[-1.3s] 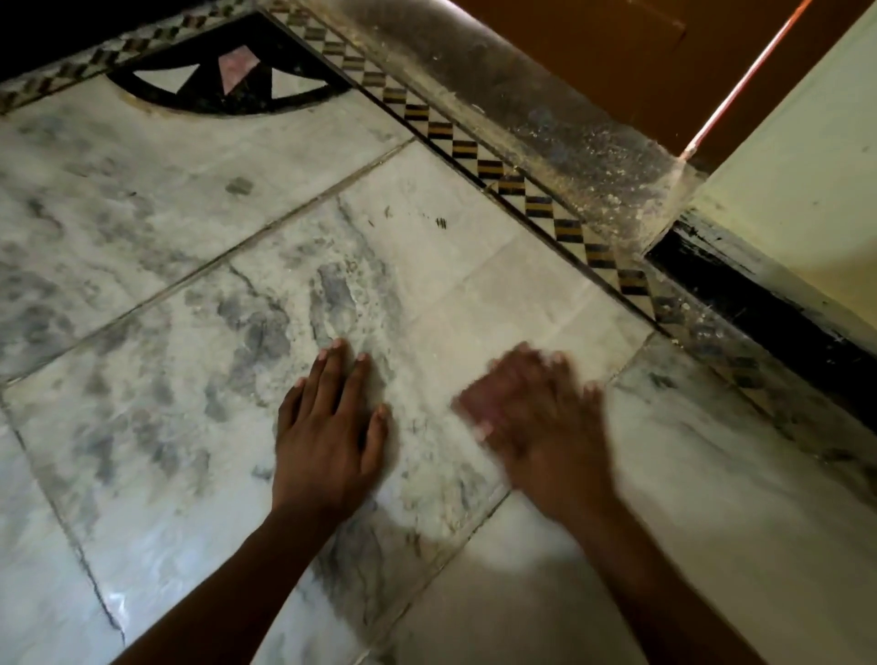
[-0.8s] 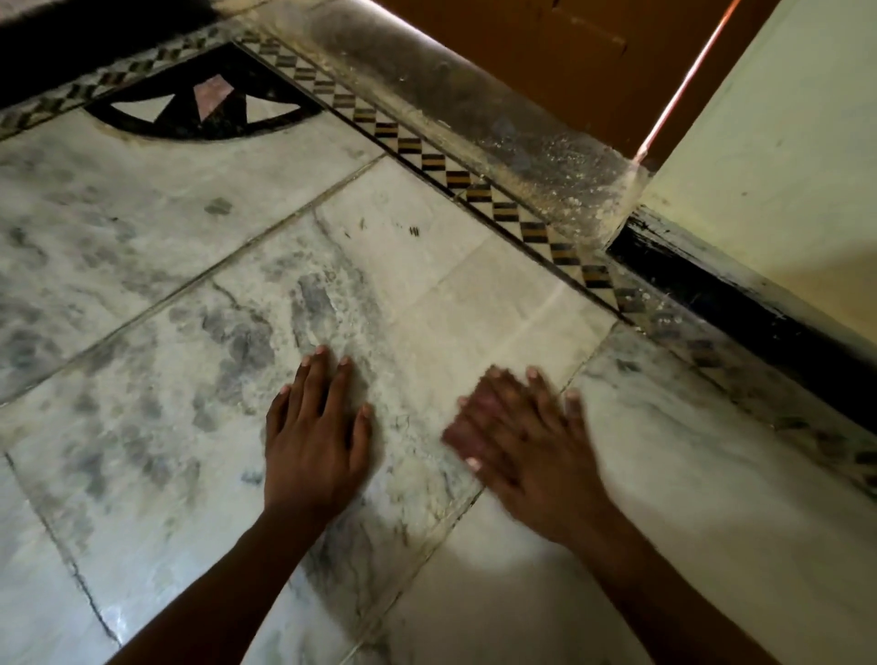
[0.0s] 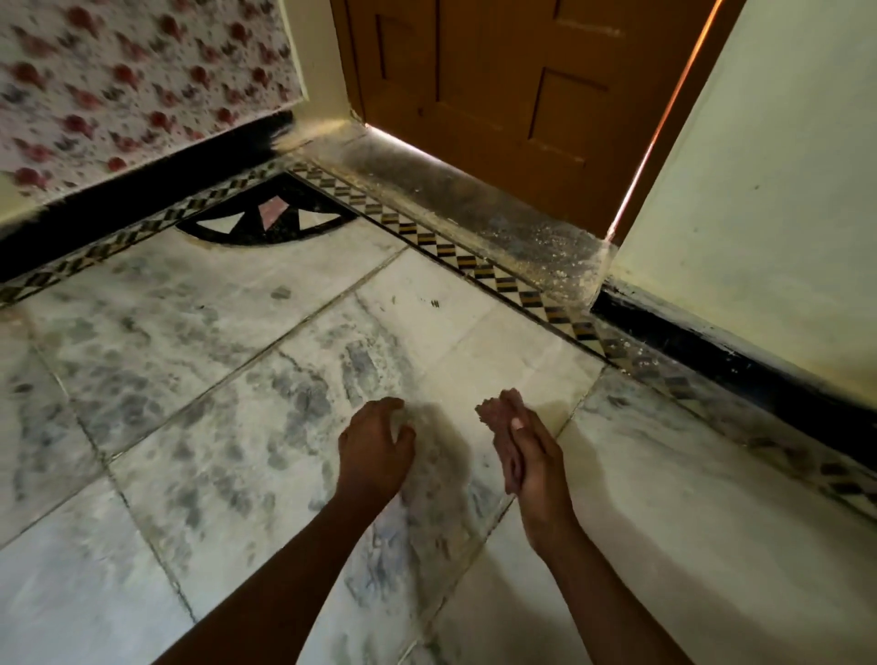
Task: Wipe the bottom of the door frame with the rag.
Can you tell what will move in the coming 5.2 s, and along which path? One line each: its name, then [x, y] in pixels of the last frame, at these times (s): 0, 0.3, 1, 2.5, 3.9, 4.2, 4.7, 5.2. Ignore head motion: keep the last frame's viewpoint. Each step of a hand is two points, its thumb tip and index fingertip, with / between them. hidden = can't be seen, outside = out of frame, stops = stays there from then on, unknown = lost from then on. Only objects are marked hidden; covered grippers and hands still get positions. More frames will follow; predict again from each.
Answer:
small pink rag: [503, 436] [522, 334] [547, 322] [503, 396] hidden hidden hidden hidden
left hand: [406, 427]/[401, 406] [484, 309]/[496, 321] [466, 253]/[474, 254] [469, 357]/[433, 329] unknown
right hand: [511, 421]/[504, 389] [543, 302]/[515, 282] [707, 326]/[589, 272] [534, 362]/[548, 314] unknown

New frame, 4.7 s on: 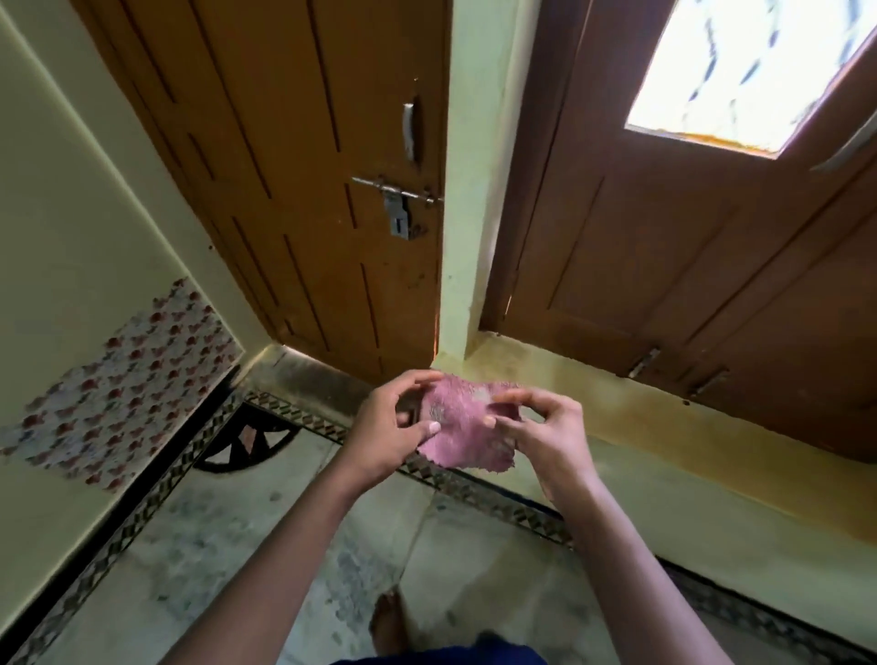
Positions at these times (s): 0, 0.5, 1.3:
small pink rag: [463, 425] [517, 377] [496, 347]
left hand: [438, 424]/[445, 375] [499, 378]/[502, 352] [494, 380]/[483, 350]
right hand: [482, 420]/[495, 405] [533, 381]/[533, 368] [515, 371]/[509, 362]

